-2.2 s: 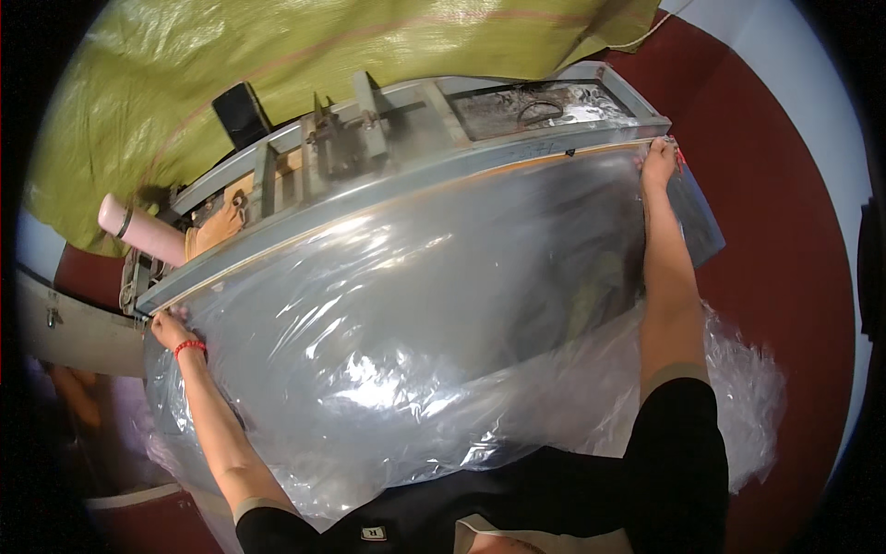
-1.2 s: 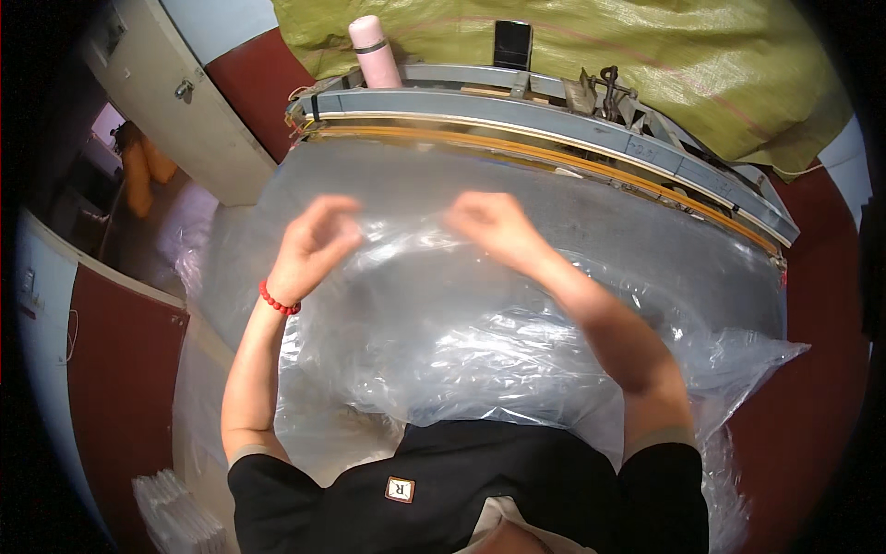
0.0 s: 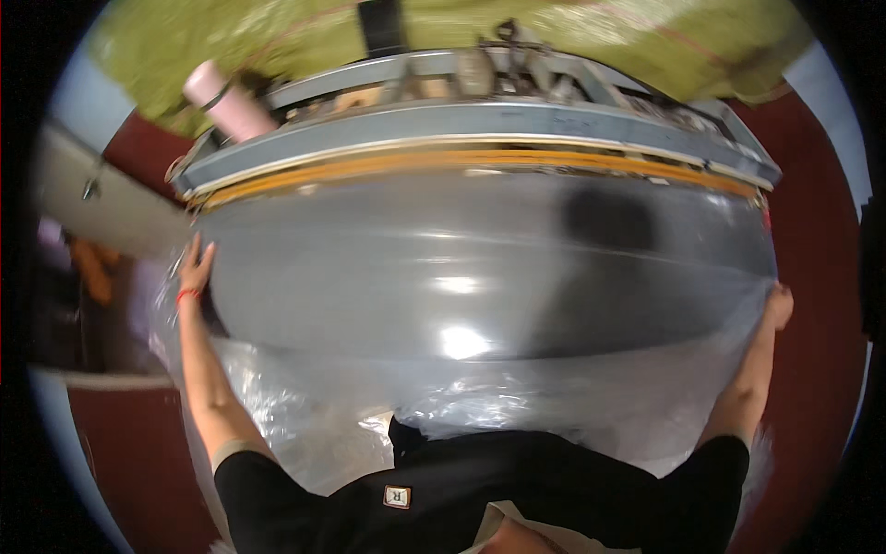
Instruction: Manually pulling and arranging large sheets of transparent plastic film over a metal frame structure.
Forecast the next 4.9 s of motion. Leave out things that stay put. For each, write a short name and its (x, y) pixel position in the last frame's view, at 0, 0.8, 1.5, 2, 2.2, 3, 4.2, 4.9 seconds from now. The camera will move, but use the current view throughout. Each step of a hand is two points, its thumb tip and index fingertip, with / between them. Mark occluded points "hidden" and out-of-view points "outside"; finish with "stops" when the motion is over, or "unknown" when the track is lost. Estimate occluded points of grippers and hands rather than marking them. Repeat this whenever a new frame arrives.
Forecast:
large transparent plastic film sheet: (478, 312) (589, 341) (518, 358) (475, 304) (475, 320) (505, 339) (519, 288) (443, 382)
left hand: (213, 248)/(199, 234) (706, 335)/(701, 327) (287, 384)/(293, 373) (281, 284)/(281, 250) (341, 301)/(332, 263) (329, 232)/(322, 226) (245, 188)/(248, 189) (254, 322)/(250, 313)
right hand: (778, 282)/(782, 285) (773, 271)/(774, 278) (776, 271)/(778, 275) (776, 269)/(778, 274) (775, 269)/(778, 273) (804, 304)/(802, 304) (751, 190)/(746, 193) (446, 227)/(435, 185)

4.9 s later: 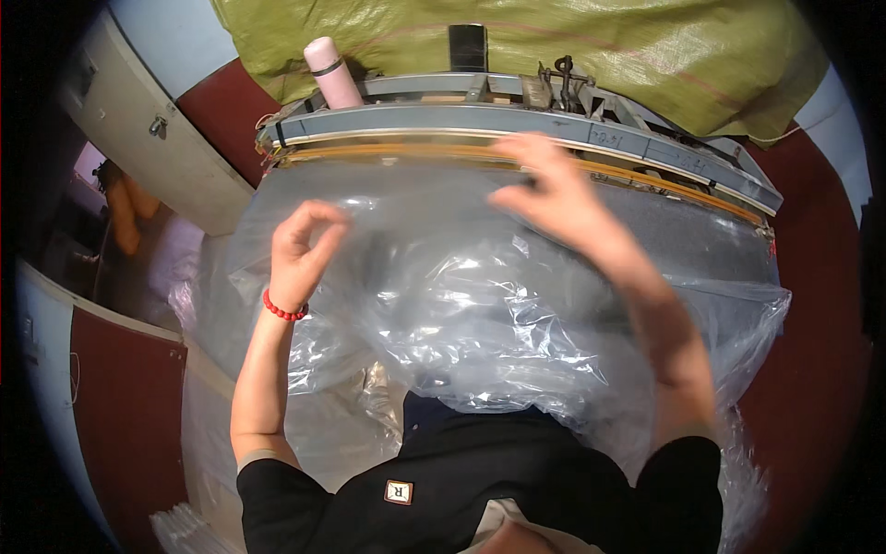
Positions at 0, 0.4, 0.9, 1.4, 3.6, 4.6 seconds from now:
large transparent plastic film sheet: (491, 312) (517, 320) (522, 357) (480, 319) (590, 322) (535, 320)
left hand: (342, 227)/(342, 218) (375, 366)/(379, 369) (427, 381)/(429, 371) (150, 217)/(149, 219) (317, 277)/(358, 228) (485, 337)/(499, 314)
right hand: (517, 184)/(515, 152) (672, 216)/(670, 213) (811, 323)/(810, 321) (790, 304)/(788, 306) (779, 302)/(782, 306) (779, 296)/(780, 302)

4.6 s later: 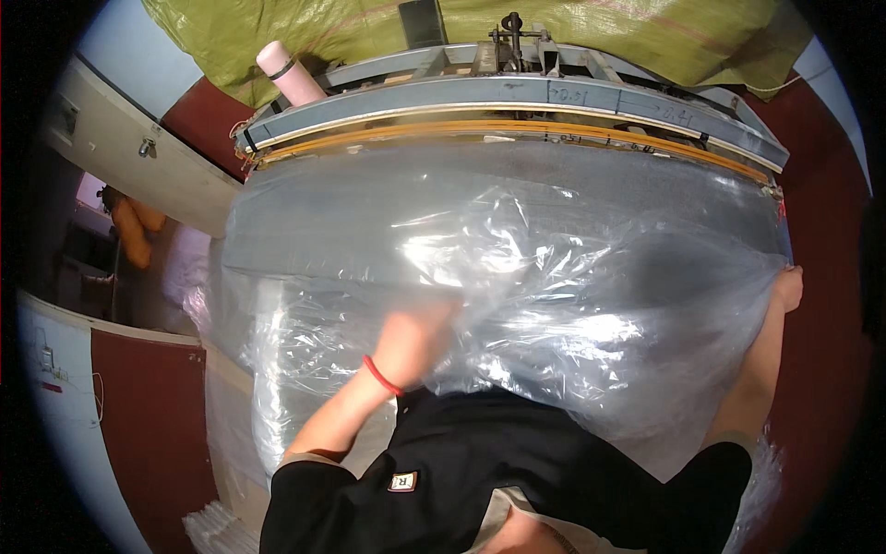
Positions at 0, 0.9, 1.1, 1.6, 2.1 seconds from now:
large transparent plastic film sheet: (512, 298) (505, 295) (499, 286) (504, 283) (518, 277)
left hand: (447, 320)/(458, 297) (417, 274)/(420, 231) (371, 221)/(354, 183) (386, 195)/(376, 177) (355, 150)/(356, 153)
right hand: (791, 266)/(794, 273) (793, 269)/(794, 275) (792, 269)/(794, 274) (800, 277)/(798, 280) (824, 281)/(817, 276)

